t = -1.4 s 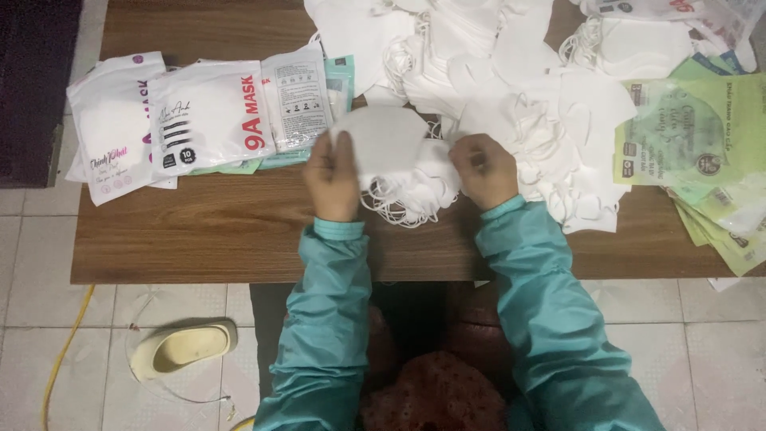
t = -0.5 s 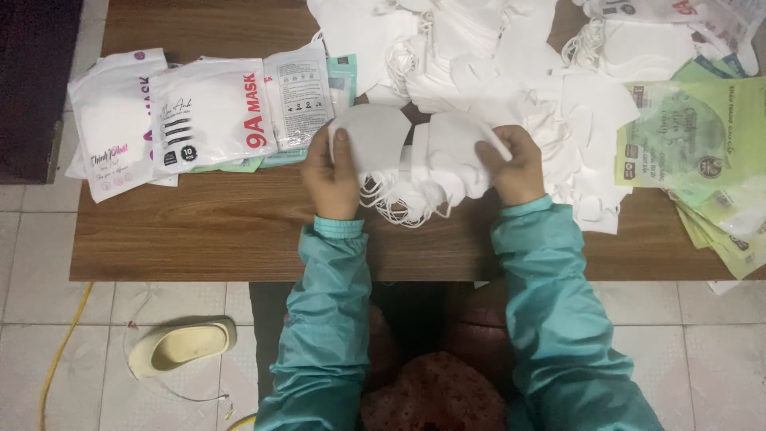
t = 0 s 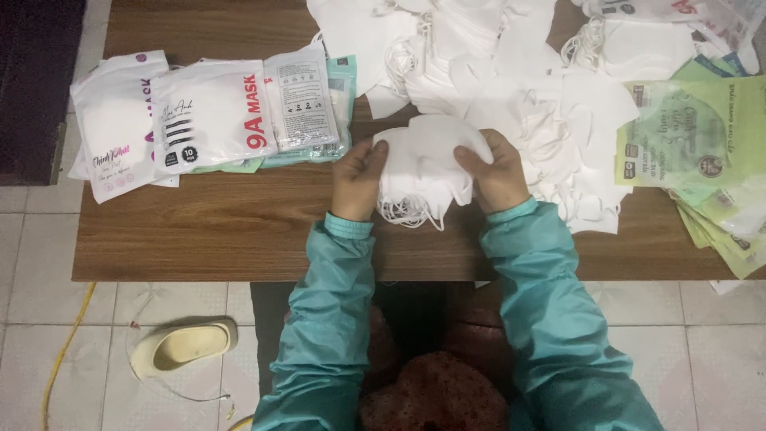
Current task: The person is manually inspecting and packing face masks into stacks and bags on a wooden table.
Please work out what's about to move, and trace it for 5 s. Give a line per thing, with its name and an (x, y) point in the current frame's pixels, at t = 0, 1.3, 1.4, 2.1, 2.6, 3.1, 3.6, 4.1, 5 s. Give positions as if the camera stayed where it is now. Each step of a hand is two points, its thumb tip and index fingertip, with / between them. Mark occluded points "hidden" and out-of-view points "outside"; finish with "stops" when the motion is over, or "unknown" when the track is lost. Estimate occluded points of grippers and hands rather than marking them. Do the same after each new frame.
stack of white folded face masks: (407, 162) (425, 164) (421, 164) (382, 134) (371, 140) (406, 163) (366, 137) (383, 148) (365, 139)
white face mask: hidden hidden hidden (492, 127) (468, 140) (416, 157) hidden hidden hidden
white face mask: hidden hidden hidden hidden hidden hidden (491, 127) (469, 142) hidden
left hand: (384, 143)/(391, 140) (415, 159)/(395, 135) (403, 158)/(393, 132) (351, 145)/(337, 122) (356, 141)/(352, 127) (394, 149)/(392, 147) (339, 133)/(339, 134) (354, 144)/(352, 115) (330, 130)/(332, 128)
right hand: (457, 148)/(464, 143) (429, 163)/(438, 157) (429, 162)/(438, 154) (430, 183)/(446, 145) (504, 127)/(505, 121) (445, 147)/(443, 141) (428, 183)/(440, 157) (483, 143)/(486, 139) (426, 178)/(438, 145)

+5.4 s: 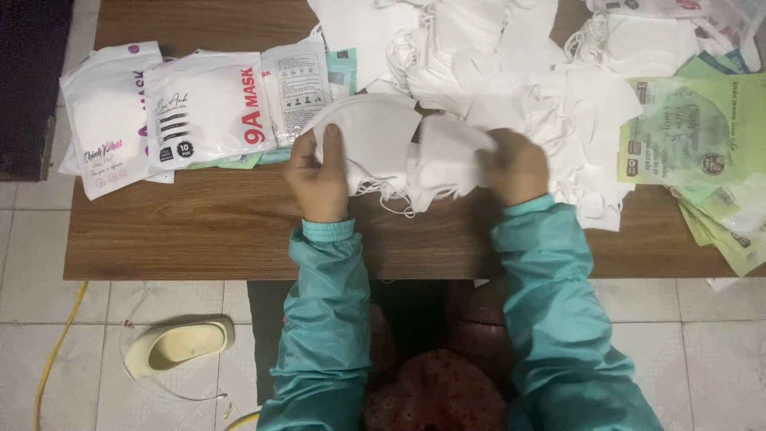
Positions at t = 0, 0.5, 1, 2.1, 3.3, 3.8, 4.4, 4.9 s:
stack of white folded face masks: (369, 138) (379, 142) (386, 149) (376, 144) (381, 144) (361, 149) (396, 163) (401, 158)
white face mask: (457, 150) (491, 133) (485, 130) hidden hidden hidden hidden hidden
white face mask: hidden hidden hidden hidden (468, 149) (461, 151) (460, 170) (416, 154)
left hand: (335, 123)/(336, 122) (348, 130)/(350, 129) (359, 133)/(361, 131) (340, 127)/(346, 128) (346, 130)/(350, 126) (341, 126)/(348, 120) (389, 147)/(387, 141) (377, 143)/(367, 135)
right hand: (481, 152)/(485, 133) (534, 125)/(534, 112) (534, 123)/(528, 116) (498, 144)/(510, 133) (473, 158)/(498, 129) (479, 150)/(489, 143) (475, 151)/(482, 138) (470, 137)/(461, 136)

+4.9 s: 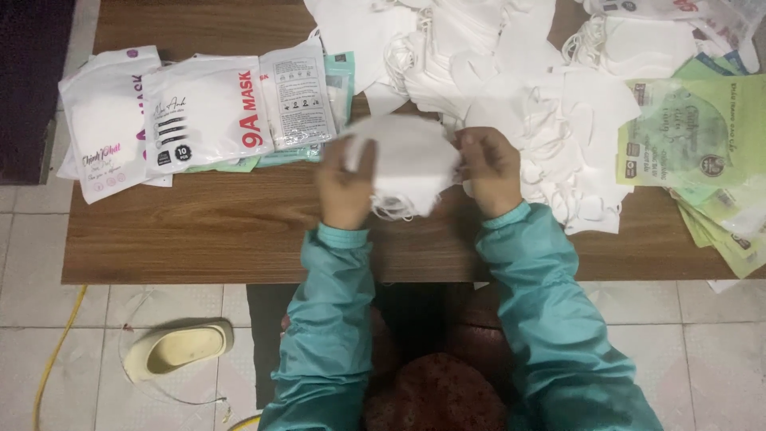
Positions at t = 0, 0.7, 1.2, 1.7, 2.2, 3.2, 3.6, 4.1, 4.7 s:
stack of white folded face masks: (397, 158) (351, 136) (438, 170) (443, 167) (430, 176) (420, 180) (364, 143) (369, 145) (382, 151)
white face mask: hidden hidden (523, 135) (456, 162) hidden hidden hidden hidden hidden
white face mask: hidden hidden hidden hidden (479, 163) (434, 164) hidden hidden hidden
left hand: (374, 143)/(364, 135) (307, 130)/(307, 126) (423, 151)/(417, 148) (411, 142)/(412, 139) (412, 158)/(393, 116) (388, 135)/(399, 133) (327, 137)/(312, 110) (324, 136)/(327, 119) (342, 139)/(348, 123)
right hand: (466, 136)/(458, 136) (433, 166)/(443, 148) (559, 125)/(559, 111) (485, 153)/(480, 144) (487, 143)/(490, 130) (474, 138)/(468, 132) (443, 160)/(452, 132) (466, 143)/(464, 134) (480, 158)/(493, 140)

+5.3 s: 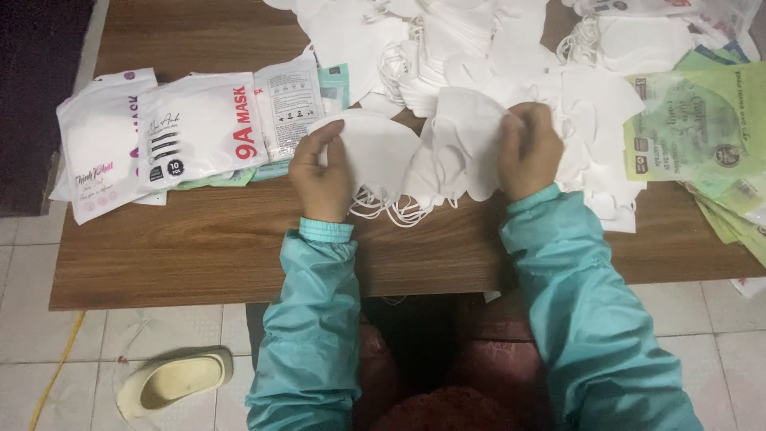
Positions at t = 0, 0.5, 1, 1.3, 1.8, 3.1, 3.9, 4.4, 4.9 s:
stack of white folded face masks: (372, 151) (404, 169) (383, 157) (378, 157) (381, 158) (387, 161) (380, 163) (394, 167) (329, 131)
white face mask: (469, 138) (416, 160) hidden hidden hidden hidden hidden hidden hidden
white face mask: hidden hidden (462, 156) (461, 155) (456, 155) (458, 156) (456, 141) (404, 158) hidden
left hand: (334, 140)/(340, 123) (390, 143)/(383, 137) (347, 137)/(349, 132) (345, 135)/(345, 131) (346, 135)/(348, 131) (360, 139)/(358, 132) (353, 138)/(354, 134) (368, 141)/(365, 135) (311, 123)/(310, 123)
right hand: (513, 115)/(515, 115) (450, 142)/(448, 134) (477, 158)/(485, 141) (489, 138)/(487, 134) (469, 170)/(484, 143) (461, 165)/(478, 133) (487, 129)/(489, 121) (448, 145)/(442, 141) (418, 178)/(426, 138)

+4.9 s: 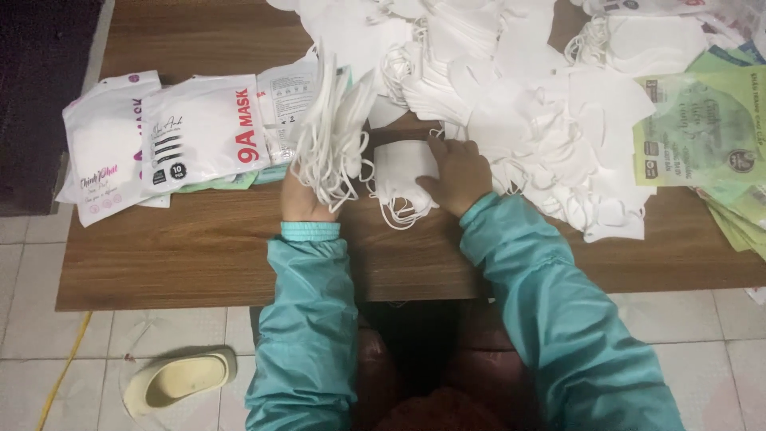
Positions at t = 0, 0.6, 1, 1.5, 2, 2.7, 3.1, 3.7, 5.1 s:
stack of white folded face masks: (332, 134) (365, 137) (408, 170) (414, 181) (404, 187) (408, 171) (412, 169) (413, 174) (419, 172)
small bundle of white masks with ear loops: (405, 176) (479, 147) (514, 122) hidden hidden hidden hidden hidden hidden
left hand: (313, 127)/(313, 126) (334, 128)/(335, 134) (377, 154)/(386, 139) (402, 167)/(394, 150) (381, 166)/(387, 160) (350, 115)/(355, 130) (369, 131)/(367, 128) (390, 139)/(392, 145) (450, 205)/(415, 123)
right hand: (422, 180)/(431, 140) (497, 140)/(511, 125) (509, 123)/(527, 103) (432, 159)/(450, 122) (408, 203)/(419, 151) (411, 191)/(430, 148) (402, 200)/(430, 140) (424, 193)/(426, 155) (424, 201)/(423, 163)

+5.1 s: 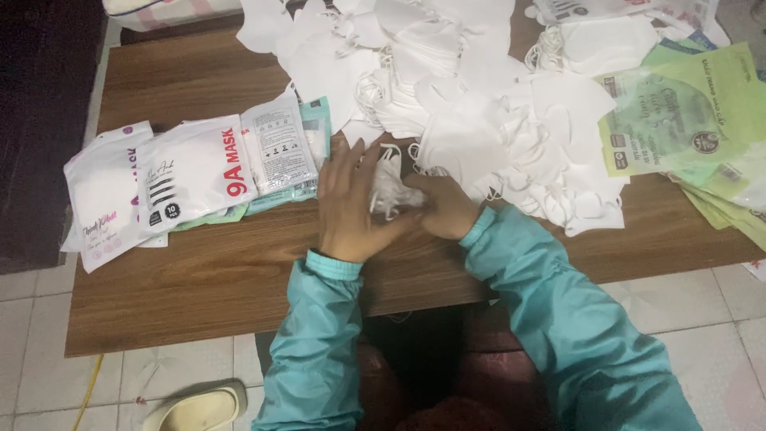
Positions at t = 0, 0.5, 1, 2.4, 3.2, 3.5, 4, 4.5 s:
stack of white folded face masks: (393, 189) (395, 244) (386, 216) (378, 212) stops
left hand: (421, 216)/(378, 145) (397, 202)/(407, 180) (382, 174)/(394, 182) (349, 152)/(383, 149) (362, 147)/(384, 140) (353, 157)/(371, 151) (347, 157)/(361, 151) (360, 154)/(388, 147)
right hand: (403, 216)/(399, 180) (390, 236)/(386, 222) (420, 170)/(406, 160) (405, 193)/(401, 194) (394, 205)/(388, 185) (397, 199)/(392, 175) (392, 204)/(388, 187) (401, 198)/(394, 182)

